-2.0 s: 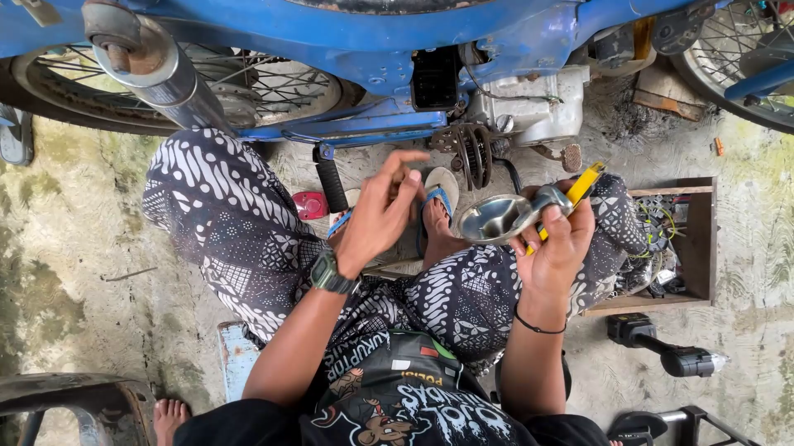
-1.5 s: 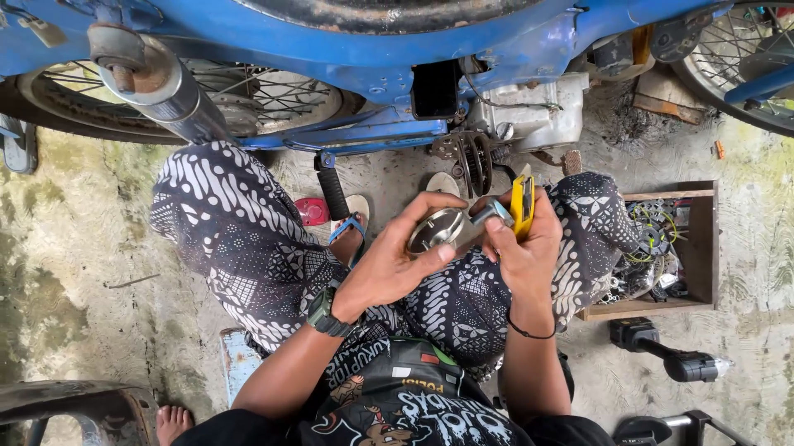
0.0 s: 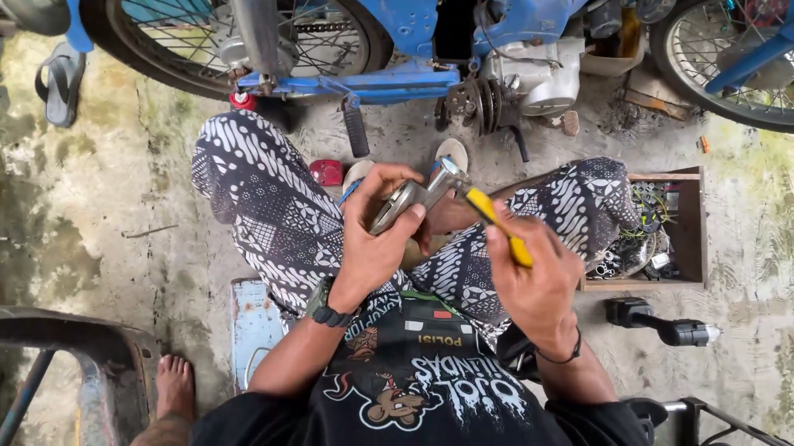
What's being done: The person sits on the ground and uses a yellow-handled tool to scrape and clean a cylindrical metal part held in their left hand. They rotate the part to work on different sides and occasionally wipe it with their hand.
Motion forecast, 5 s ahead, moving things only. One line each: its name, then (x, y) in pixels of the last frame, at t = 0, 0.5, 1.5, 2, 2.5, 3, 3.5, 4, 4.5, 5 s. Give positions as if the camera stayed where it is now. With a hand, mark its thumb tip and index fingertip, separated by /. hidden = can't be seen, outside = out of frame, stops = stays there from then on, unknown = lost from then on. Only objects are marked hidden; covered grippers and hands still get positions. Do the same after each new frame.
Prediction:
silver metal lamp housing with stem: (409, 202) (396, 220) (393, 258) (396, 274) (397, 297) (406, 317) (397, 329) (399, 339) (402, 346) (400, 323)
yellow utility knife: (496, 224) (485, 243) (483, 278) (487, 291) (472, 314) (497, 334) (479, 328) (490, 330) (495, 327) (475, 340)
left hand: (422, 207)/(423, 182) (377, 230)/(403, 197) (376, 271)/(404, 230) (389, 292)/(409, 246) (391, 318)/(410, 269) (392, 341)/(414, 283) (389, 361)/(409, 292) (393, 376)/(413, 301) (381, 382)/(410, 300) (371, 349)/(405, 279)
right hand: (500, 233)/(497, 222) (485, 252)/(484, 241) (486, 293)/(482, 276) (488, 306)/(485, 286) (475, 330)/(469, 310) (497, 343)/(489, 315) (487, 354)/(484, 326) (496, 350)/(495, 323) (499, 347)/(498, 323) (480, 360)/(477, 339)

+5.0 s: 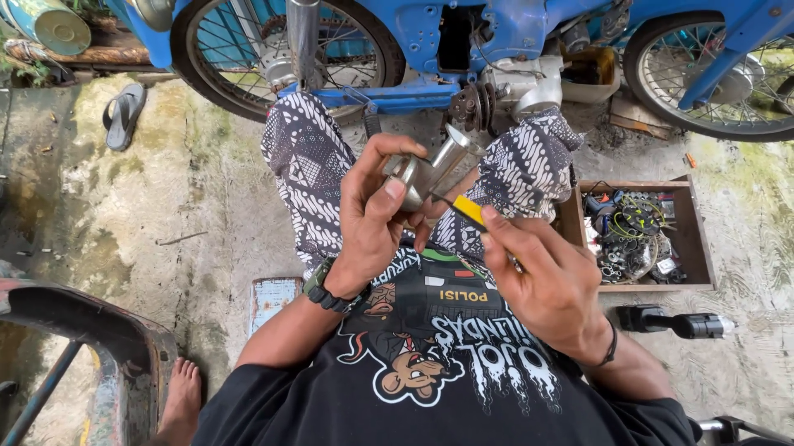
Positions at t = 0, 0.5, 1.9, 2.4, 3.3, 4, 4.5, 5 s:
silver metal lamp housing with stem: (419, 177) (422, 177) (410, 182) (411, 184) (409, 186) (403, 158) (404, 155) (448, 158)
yellow utility knife: (481, 223) (497, 216) (502, 212) (481, 218) (501, 212) (510, 194) (465, 197) (523, 150)
left hand: (397, 183)/(421, 152) (399, 181)/(422, 152) (368, 156)/(425, 154) (372, 153)/(427, 155) (376, 159)/(425, 156) (372, 140)/(401, 123) (371, 160)/(389, 126) (353, 173)/(381, 138)
right hand: (487, 241)/(483, 222) (504, 232)/(502, 216) (503, 222)/(500, 214) (488, 236)/(483, 225) (494, 215)/(491, 197) (503, 204)/(513, 176) (428, 197)/(453, 149) (488, 151)/(484, 110)

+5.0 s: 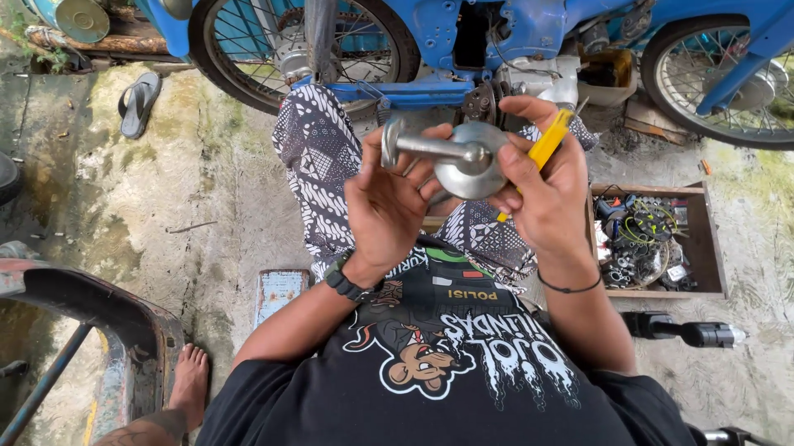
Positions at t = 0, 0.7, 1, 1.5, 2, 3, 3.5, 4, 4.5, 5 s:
silver metal lamp housing with stem: (464, 157) (449, 174) (402, 159) (407, 156) (409, 163) (411, 180) (408, 181) (376, 158) (366, 151) (424, 169)
yellow utility knife: (541, 151) (492, 134) (505, 198) (498, 197) (478, 196) (466, 192) (506, 150) (464, 69) (468, 52) (498, 182)
left hand: (368, 169)/(397, 134) (427, 155)/(449, 178) (370, 136)/(422, 170) (383, 145)/(417, 163) (383, 151)/(409, 163) (408, 188)/(416, 191) (405, 184)/(414, 195) (363, 157)/(382, 155) (352, 149)/(370, 155) (414, 168)/(430, 176)
right hand: (506, 152)/(503, 110) (472, 141)/(474, 101) (489, 205)/(500, 179) (480, 199)/(493, 177) (464, 197)/(474, 159) (437, 188)/(454, 175) (480, 140)/(487, 129) (466, 78)/(471, 54) (471, 72)/(476, 35) (480, 179)/(479, 172)

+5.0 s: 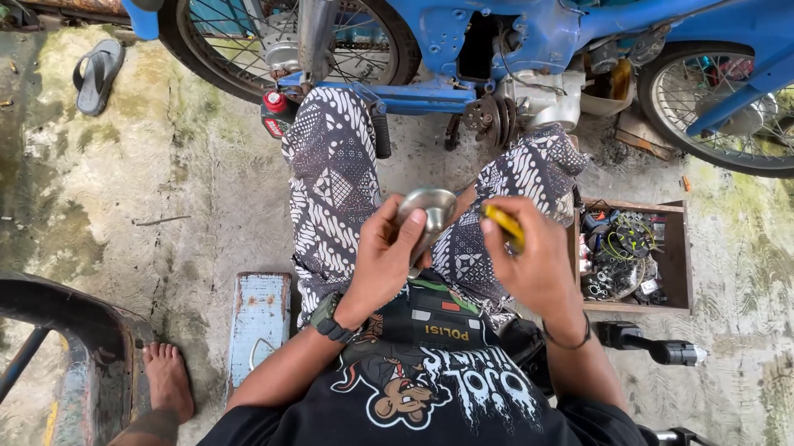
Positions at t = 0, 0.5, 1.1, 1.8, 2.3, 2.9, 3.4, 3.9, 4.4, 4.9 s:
silver metal lamp housing with stem: (428, 213) (436, 228) (442, 244) (440, 242) (441, 254) (439, 259) (442, 259) (439, 259) (439, 264) (443, 266)
yellow utility knife: (504, 227) (489, 241) (514, 240) (492, 274) (501, 275) (529, 301) (523, 303) (527, 303) (532, 309) (534, 302)
left hand: (418, 213)/(434, 220) (429, 232)/(436, 246) (436, 253)/(441, 268) (437, 258)/(441, 264) (441, 267)/(441, 276) (449, 276)/(442, 285) (449, 278)/(441, 290) (438, 275)/(436, 299) (442, 277)/(441, 298) (443, 282)/(443, 299)
right hand: (485, 222)/(484, 212) (461, 239)/(476, 232) (482, 231)/(498, 225) (454, 255)/(468, 248) (471, 259)/(476, 247) (486, 283)/(501, 277) (481, 292)/(495, 276) (486, 293)/(509, 287) (494, 305)/(513, 299) (493, 296)/(513, 284)

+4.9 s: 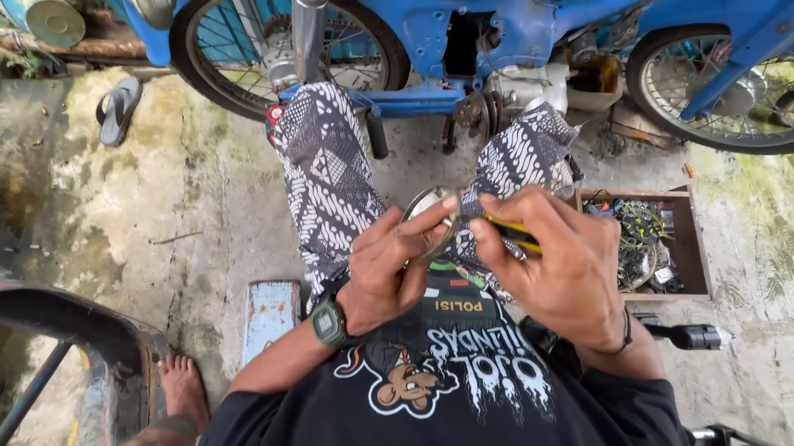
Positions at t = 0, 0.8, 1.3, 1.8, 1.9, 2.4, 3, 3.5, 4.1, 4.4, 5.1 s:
silver metal lamp housing with stem: (431, 218) (384, 211) (356, 222) (359, 222) (358, 221) (360, 220) (361, 221) (365, 219) (369, 224) (367, 223) (373, 221)
yellow utility knife: (514, 232) (438, 218) (424, 203) (429, 213) (413, 226) (428, 201) (420, 219) (413, 229) (423, 227) (428, 215) (427, 227)
left hand: (432, 234)/(433, 249) (418, 226)/(409, 172) (394, 221)/(374, 188) (400, 219)/(379, 188) (397, 226)/(382, 189) (401, 217)/(375, 181) (400, 215)/(383, 185) (395, 215)/(381, 186) (403, 217)/(386, 187) (410, 215)/(386, 186) (410, 218)/(391, 186)
right hand: (474, 228)/(494, 221) (413, 226)/(415, 205) (389, 224)/(415, 198) (398, 233)/(418, 212) (384, 258)/(409, 235) (394, 223)/(419, 197) (384, 240)/(407, 213) (375, 242)/(402, 218) (384, 239)/(413, 217) (392, 234)/(418, 210) (392, 245)/(422, 224)

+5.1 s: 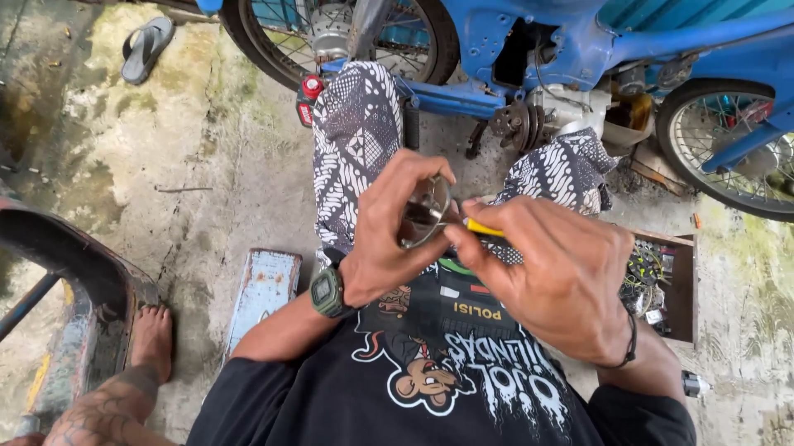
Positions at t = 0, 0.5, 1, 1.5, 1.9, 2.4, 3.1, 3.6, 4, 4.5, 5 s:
silver metal lamp housing with stem: (426, 211) (430, 205) (431, 206) (429, 209) (437, 203) (444, 194) (443, 202) (440, 207) (435, 217) (434, 225) (432, 223)
yellow utility knife: (485, 228) (488, 230) (498, 218) (495, 220) (523, 198) (488, 232) (484, 245) (487, 248) (488, 251) stops
left hand: (465, 216)/(451, 180) (466, 208)/(454, 172) (470, 208)/(453, 174) (468, 212)/(458, 178) (458, 218)/(468, 175) (433, 215)/(465, 164) (458, 236)/(460, 169) (462, 237)/(461, 178) (461, 239)/(457, 187) (464, 259)/(458, 196) (464, 256)/(457, 198)
right hand: (449, 239)/(477, 223) (456, 249)/(483, 230) (462, 226)/(492, 216) (454, 227)/(488, 218) (490, 210)/(496, 180) (467, 237)/(472, 199) (466, 251)/(467, 215) (472, 253)/(472, 216) (472, 254)/(469, 214) (474, 269)/(466, 227) (471, 263)/(467, 222)

